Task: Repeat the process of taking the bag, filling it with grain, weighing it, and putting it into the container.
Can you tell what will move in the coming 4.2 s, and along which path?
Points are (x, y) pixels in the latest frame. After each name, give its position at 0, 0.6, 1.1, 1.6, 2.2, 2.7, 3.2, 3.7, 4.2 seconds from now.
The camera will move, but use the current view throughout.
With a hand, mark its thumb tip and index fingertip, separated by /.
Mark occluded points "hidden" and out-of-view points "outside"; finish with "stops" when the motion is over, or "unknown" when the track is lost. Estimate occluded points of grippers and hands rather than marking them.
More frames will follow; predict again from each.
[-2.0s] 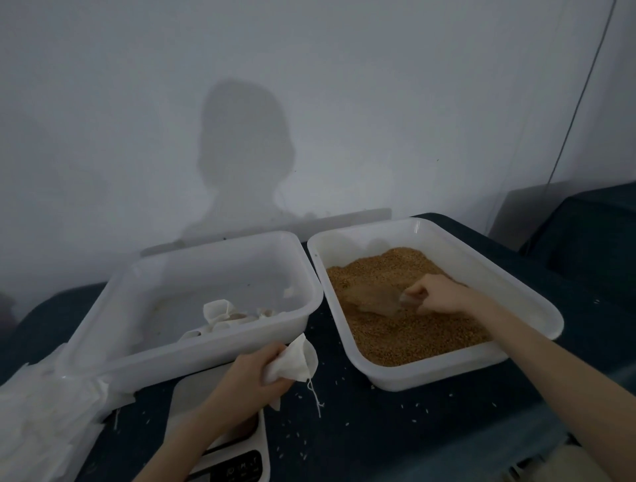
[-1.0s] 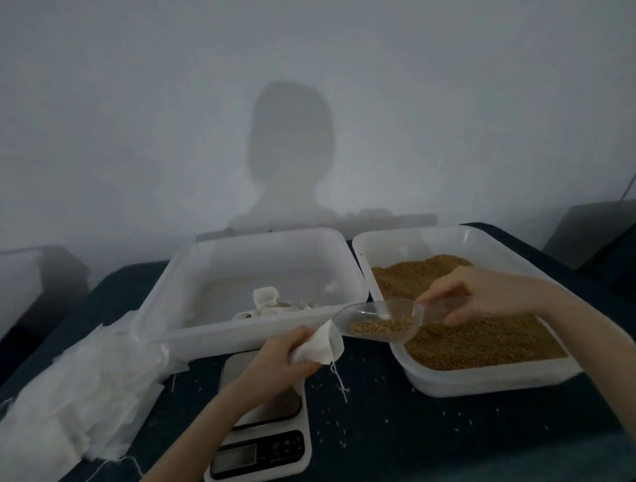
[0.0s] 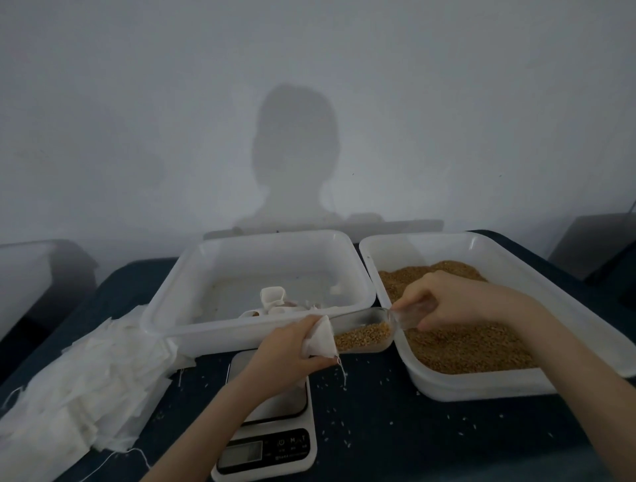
clear plastic scoop: (370, 329) (353, 295) (365, 292) (464, 308) (444, 324) (445, 308) (451, 305) (430, 292) (394, 322)
small white drawstring bag: (318, 341) (326, 335) (329, 328) (340, 335) (350, 341) (348, 341) (348, 344) (342, 340) (341, 339)
left hand: (338, 356)/(330, 321) (351, 340)/(332, 338) (347, 331)/(339, 317) (361, 342)/(347, 336) (371, 351)/(359, 343) (368, 350)/(356, 342) (368, 353)/(356, 344) (363, 348)/(350, 342) (363, 351)/(346, 337)
right hand: (414, 328)/(385, 314) (391, 249)/(348, 255) (417, 261)/(374, 255) (505, 300)/(481, 295) (467, 320)/(457, 327) (485, 319)/(462, 301) (489, 306)/(471, 297) (476, 306)/(452, 283) (439, 319)/(412, 301)

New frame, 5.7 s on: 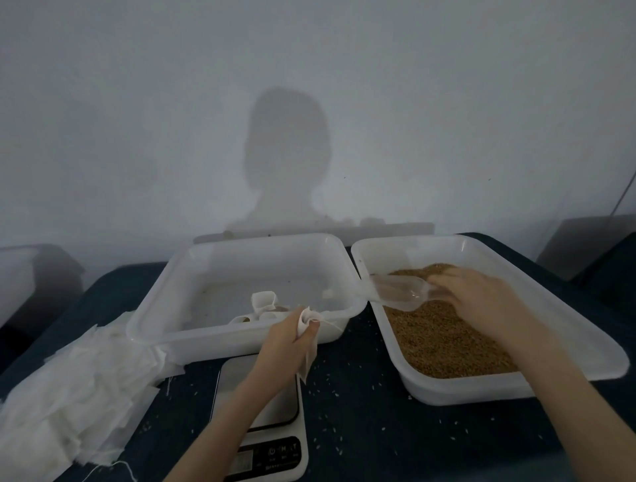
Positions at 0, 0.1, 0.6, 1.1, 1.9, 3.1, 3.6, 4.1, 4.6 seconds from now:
clear plastic scoop: (401, 291) (413, 296) (409, 320) (412, 328) stops
small white drawstring bag: (308, 329) (308, 329) (279, 351) (269, 368) (251, 379) (251, 379) (249, 374) (310, 293) (311, 306)
left hand: (315, 317)/(317, 325) (317, 322)/(311, 336) (278, 328)/(280, 333) (253, 370)/(264, 365) (191, 365)/(206, 370) (198, 365)/(210, 372) stops
right hand: (447, 292)/(421, 279) (460, 306)/(441, 296) (430, 338)/(437, 341) (284, 352)/(278, 351) (318, 340)/(306, 349) (275, 361)/(262, 344) (246, 359)/(237, 362) (316, 280)/(310, 286) (310, 300)/(320, 312)

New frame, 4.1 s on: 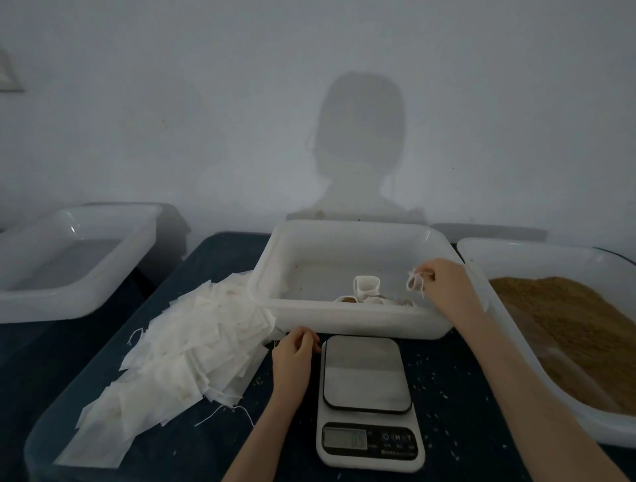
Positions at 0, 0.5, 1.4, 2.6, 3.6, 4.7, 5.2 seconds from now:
small white drawstring bag: (416, 284) (416, 298) stops
small white drawstring bag: hidden hidden hidden (348, 322) (384, 359) (379, 356) (386, 337)
left hand: (307, 336)/(318, 346) (307, 338)/(318, 348) (219, 335)/(212, 340) (325, 312)/(335, 313) (387, 343)/(397, 334) (366, 347)/(381, 341) (400, 345)/(401, 308)
right hand: (428, 272)/(418, 277) (418, 292)/(430, 306) (427, 355)/(418, 354) (390, 336)/(375, 331) (381, 337)/(403, 358) (395, 333)/(378, 337) (385, 339)/(389, 345)

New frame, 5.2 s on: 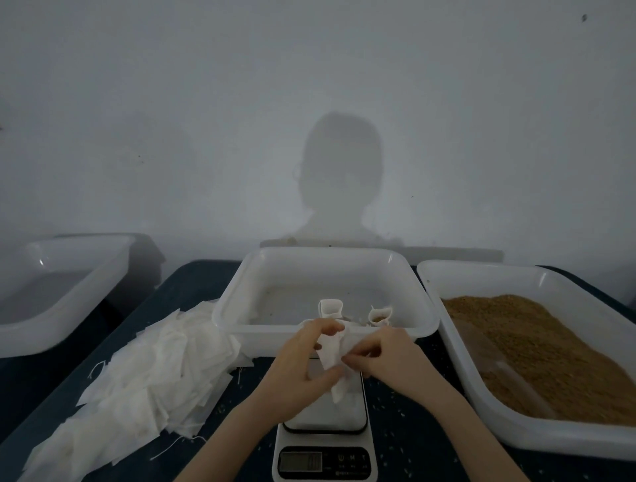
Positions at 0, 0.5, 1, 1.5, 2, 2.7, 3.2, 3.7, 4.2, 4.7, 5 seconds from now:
clear plastic scoop: (485, 354) (485, 354) (485, 354) (487, 349) (519, 354) (539, 393) (522, 351) (526, 349) (508, 337) (453, 325) (435, 332)
small white drawstring bag: (336, 358) (344, 352) (353, 345) (428, 334) (450, 342) (445, 346) (434, 345) (429, 345) (416, 344) (374, 333) (361, 337)
left hand: (348, 365)/(349, 329) (348, 376)/(347, 326) (350, 363)/(355, 345) (424, 347)/(424, 332) (439, 352)/(444, 343) (435, 355)/(440, 343) (426, 356)/(430, 341) (417, 357)/(421, 344) (406, 356)/(413, 344) (369, 346)/(376, 331) (359, 353)/(364, 328)
right hand: (336, 359)/(339, 365) (350, 351)/(342, 353) (368, 339)/(365, 358) (502, 357)/(511, 361) (575, 376)/(549, 358) (616, 408)/(563, 391) (600, 380)/(562, 360) (602, 380)/(566, 361) (577, 374)/(545, 352) (530, 352)/(502, 326) (511, 347)/(483, 326)

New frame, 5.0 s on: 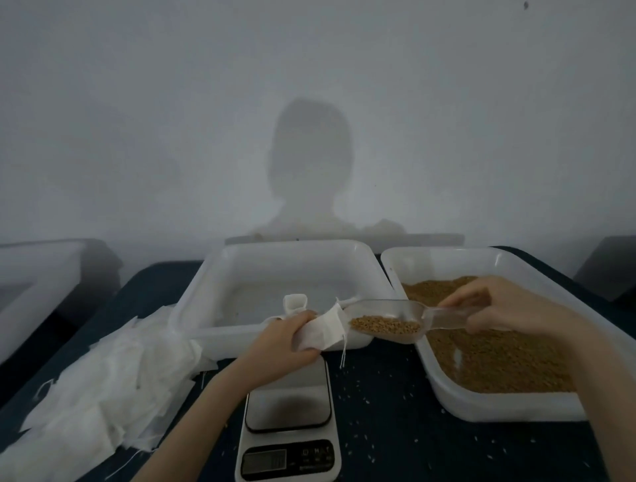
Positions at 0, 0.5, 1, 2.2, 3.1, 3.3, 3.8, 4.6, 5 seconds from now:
clear plastic scoop: (392, 320) (378, 331) (360, 331) (360, 309) (442, 334) (440, 329) (441, 336) stops
small white drawstring bag: (322, 331) (325, 338) (316, 343) (313, 320) (333, 325) (329, 327) (297, 358) (281, 372) (281, 372)
left hand: (321, 347)/(326, 321) (326, 353)/(326, 318) (335, 360)/(327, 316) (332, 322)/(319, 296) (346, 318)/(349, 317) (342, 319)/(344, 318) (305, 353)/(306, 356) (242, 355)/(251, 348) (191, 372)/(211, 355)
right hand: (462, 329)/(434, 311) (441, 329)/(415, 318) (416, 328)/(391, 312) (401, 309)/(392, 293) (461, 352)/(468, 364) (450, 328)/(457, 340) (294, 357)/(302, 354) (346, 361)/(338, 360) (373, 352)/(363, 353)

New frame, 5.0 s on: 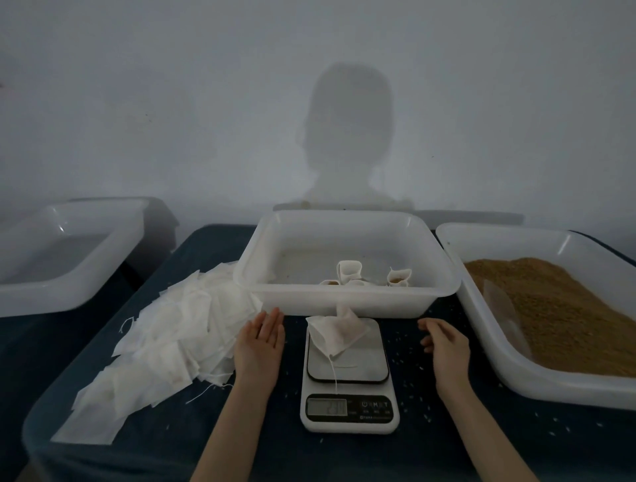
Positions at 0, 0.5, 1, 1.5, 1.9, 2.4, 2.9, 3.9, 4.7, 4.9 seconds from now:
small white drawstring bag: (337, 332) (337, 332) (338, 332) (334, 269) hidden hidden hidden hidden hidden hidden
small white drawstring bag: hidden hidden hidden hidden hidden hidden hidden (387, 318) (383, 339) (372, 333)
left hand: (253, 323)/(269, 310) (256, 322)/(269, 310) (323, 322)/(322, 310) (322, 245)/(328, 240) (294, 272)/(292, 270) (228, 264)/(233, 275) (199, 300)/(208, 308) (389, 311)/(403, 311) (380, 316)/(384, 314) (387, 323)/(387, 301)
right hand: (428, 322)/(418, 322) (431, 322)/(421, 322) (422, 322)/(411, 325) (417, 324)/(406, 328) (416, 325)/(406, 328) (413, 326)/(403, 330) (415, 327)/(404, 330) (387, 312)/(378, 321) (375, 320)/(372, 327) (372, 317)/(375, 325)

